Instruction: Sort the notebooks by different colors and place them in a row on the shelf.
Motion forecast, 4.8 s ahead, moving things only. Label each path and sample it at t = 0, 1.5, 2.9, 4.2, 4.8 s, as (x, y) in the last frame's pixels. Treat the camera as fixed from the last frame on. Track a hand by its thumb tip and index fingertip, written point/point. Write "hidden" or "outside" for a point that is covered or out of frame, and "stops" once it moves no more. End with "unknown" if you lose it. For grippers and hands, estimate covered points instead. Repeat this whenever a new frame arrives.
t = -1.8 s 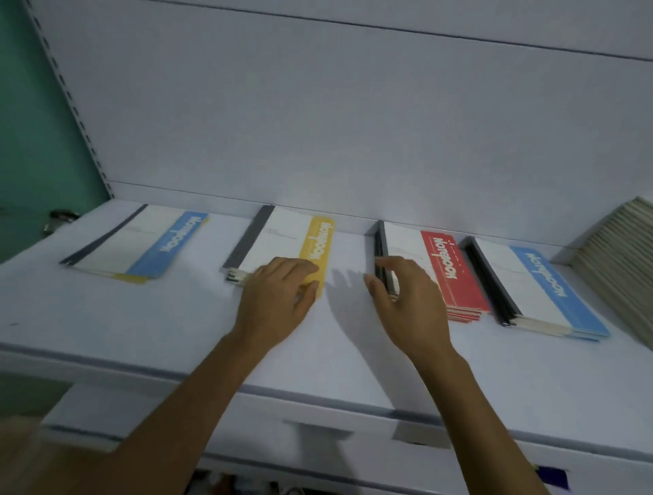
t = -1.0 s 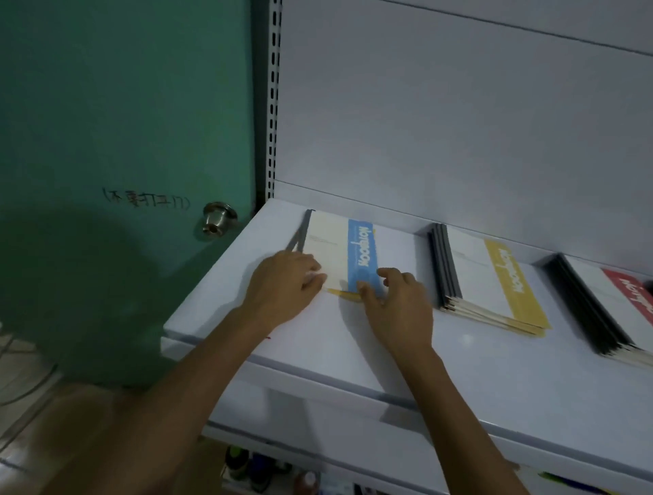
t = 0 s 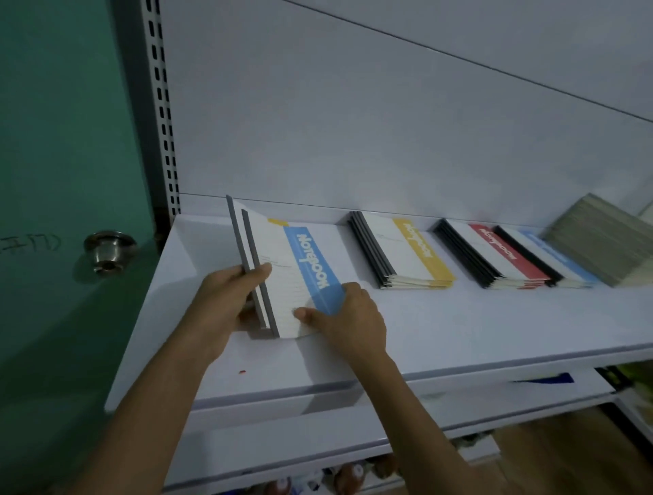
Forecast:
blue notebook: (294, 276) outside (477, 267) outside outside
yellow notebook: (276, 260) (503, 386) (398, 244) (411, 249) (411, 249)
left hand: (269, 266)/(270, 261) (498, 414)/(507, 398) (409, 253)/(401, 257) outside (641, 287)/(622, 268)
right hand: (294, 308)/(337, 293) outside/(648, 477) (488, 286)/(490, 286) outside (647, 297)/outside

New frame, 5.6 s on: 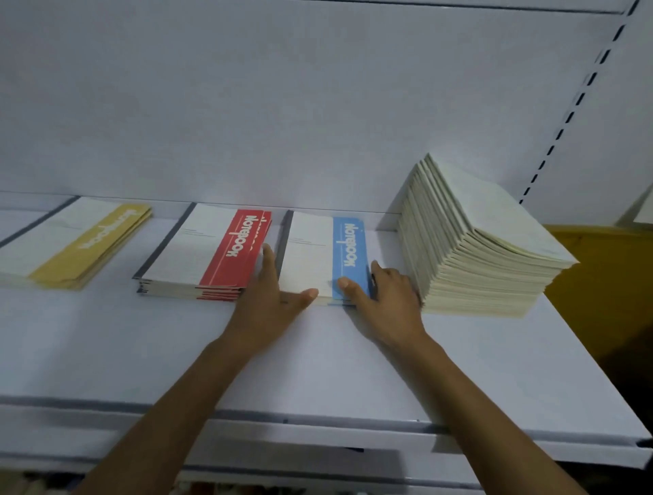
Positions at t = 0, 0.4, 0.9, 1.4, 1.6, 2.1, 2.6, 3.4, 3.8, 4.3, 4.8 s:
left hand: (313, 287)/(268, 241) (293, 287)/(269, 259) (300, 293)/(266, 288) (294, 287)/(271, 293) (290, 296)/(268, 299) (288, 288)/(263, 284) (292, 288)/(270, 282) (290, 289)/(271, 283) (278, 290)/(283, 273) (282, 298)/(263, 290) (151, 354)/(120, 360)
right hand: (342, 280)/(364, 286) (340, 297)/(357, 282) (335, 297)/(376, 301) (337, 294)/(378, 306) (339, 293)/(376, 302) (341, 295)/(375, 295) (344, 297)/(379, 294) (337, 304)/(376, 293) (342, 294)/(380, 290) (346, 301)/(376, 307) (227, 329)/(261, 313)

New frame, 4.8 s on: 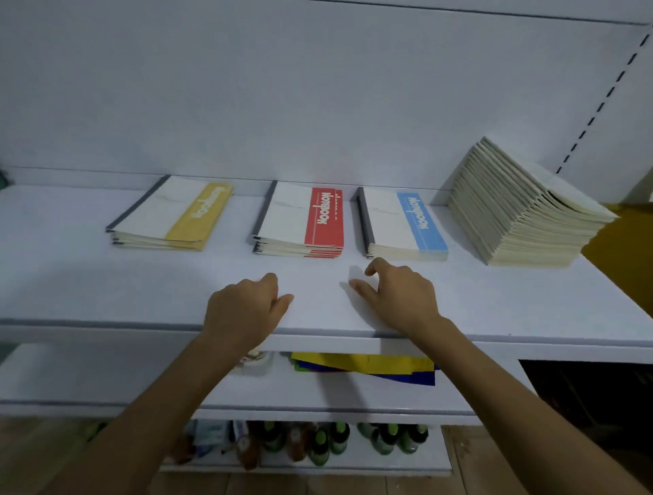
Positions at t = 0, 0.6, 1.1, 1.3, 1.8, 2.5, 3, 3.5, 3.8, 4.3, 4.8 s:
left hand: (290, 294)/(268, 299) (270, 255)/(248, 242) (271, 246)/(248, 241) (273, 242)/(254, 233) (275, 245)/(251, 238) (271, 242)/(255, 238) (272, 245)/(255, 240) (275, 249)/(251, 246) (269, 244)/(251, 247) (267, 243)/(247, 248) (261, 236)/(247, 246)
right hand: (351, 273)/(367, 264) (312, 255)/(337, 252) (316, 248)/(333, 245) (321, 246)/(337, 248) (325, 246)/(339, 243) (318, 245)/(339, 243) (321, 248)/(345, 239) (310, 255)/(343, 250) (314, 251)/(346, 250) (320, 252)/(340, 252) (322, 245)/(342, 249)

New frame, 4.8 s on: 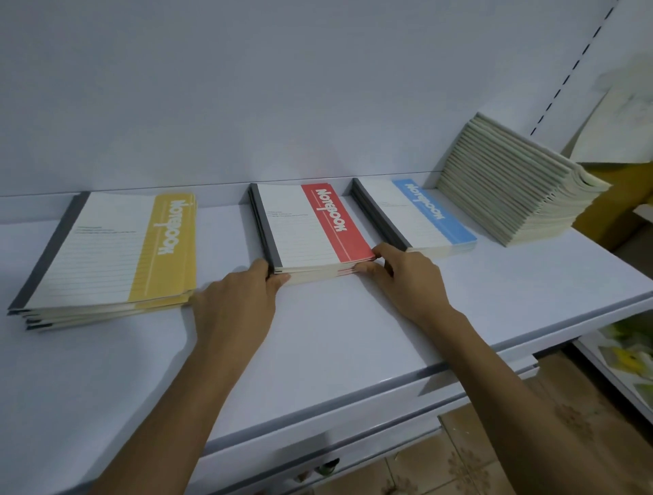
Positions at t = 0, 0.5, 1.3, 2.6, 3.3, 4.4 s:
left hand: (281, 265)/(260, 280) (292, 266)/(262, 272) (225, 357)/(200, 362) (52, 300)/(14, 312) (66, 309)/(23, 295) (59, 308)/(18, 330)
right hand: (357, 260)/(370, 257) (355, 257)/(373, 256) (302, 343)/(300, 332) (162, 279)/(188, 300) (164, 298)/(196, 276) (170, 294)/(198, 267)

